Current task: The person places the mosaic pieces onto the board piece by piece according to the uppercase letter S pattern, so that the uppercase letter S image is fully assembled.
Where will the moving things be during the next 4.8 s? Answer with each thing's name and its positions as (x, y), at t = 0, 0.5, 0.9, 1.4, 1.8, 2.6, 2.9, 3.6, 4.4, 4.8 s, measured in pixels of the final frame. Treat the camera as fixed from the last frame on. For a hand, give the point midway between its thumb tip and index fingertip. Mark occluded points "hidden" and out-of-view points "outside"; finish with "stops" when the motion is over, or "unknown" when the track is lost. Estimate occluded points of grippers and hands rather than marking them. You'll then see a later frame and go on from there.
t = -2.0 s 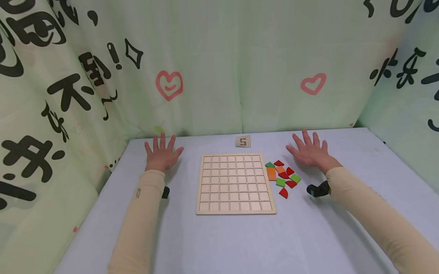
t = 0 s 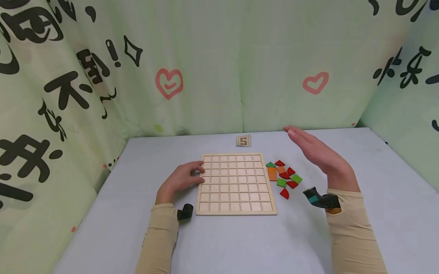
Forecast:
right hand: (290, 131) (289, 150) (292, 169) (292, 170) (294, 166) (293, 166) (292, 166) stops

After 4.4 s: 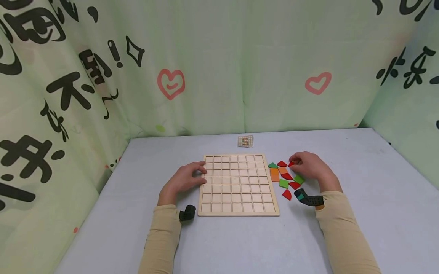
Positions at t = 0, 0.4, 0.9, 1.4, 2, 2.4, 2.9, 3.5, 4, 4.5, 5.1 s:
red quarter-circle mosaic piece: (291, 164) (292, 163) (270, 158) (245, 165) stops
right hand: (294, 164) (294, 163) (273, 159) (248, 165) (247, 164) (247, 164) (247, 165) (274, 158) (288, 163) stops

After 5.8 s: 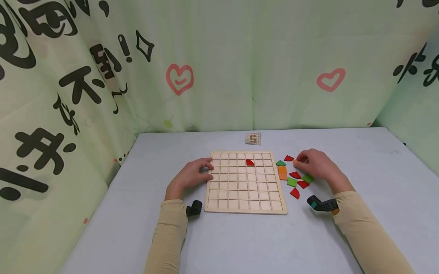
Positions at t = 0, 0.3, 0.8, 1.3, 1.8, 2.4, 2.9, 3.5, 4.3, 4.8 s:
orange square mosaic piece: (296, 164) (299, 162) (301, 162) (293, 153) (273, 152) (255, 159) (244, 163) stops
right hand: (299, 163) (303, 161) (303, 162) (295, 154) (275, 153) (258, 160) (248, 163) (245, 162) (246, 161) (256, 156)

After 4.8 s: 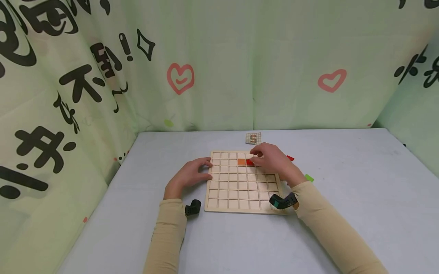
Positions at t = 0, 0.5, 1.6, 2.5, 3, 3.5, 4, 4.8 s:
red quarter-circle mosaic piece: (295, 175) (295, 175) (295, 175) (294, 173) (294, 173) (293, 172) (295, 172) (275, 163)
right hand: (256, 156) (288, 159) (300, 174) (298, 173) (298, 173) (298, 174) (298, 174) (277, 164)

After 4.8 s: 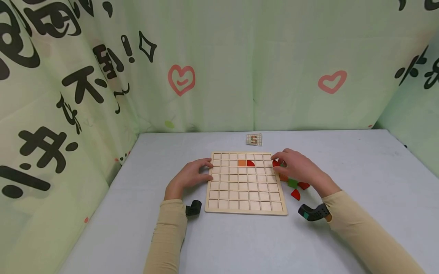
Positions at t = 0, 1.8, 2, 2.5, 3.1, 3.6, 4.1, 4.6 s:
red quarter-circle mosaic piece: (276, 164) (233, 162) stops
right hand: (277, 165) (238, 162) (238, 163) (238, 162) (241, 160) (280, 163) (318, 177) (310, 179)

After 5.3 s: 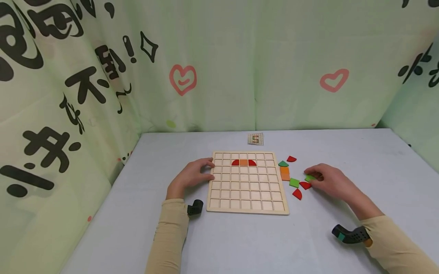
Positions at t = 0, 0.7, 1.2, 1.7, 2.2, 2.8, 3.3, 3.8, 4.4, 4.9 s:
light green square mosaic piece: (309, 178) (308, 175) (307, 173) (277, 162) (246, 152) (239, 159) (236, 166) (235, 170) stops
right hand: (311, 177) (309, 176) (308, 173) (279, 161) (250, 152) (243, 159) (239, 166) stops

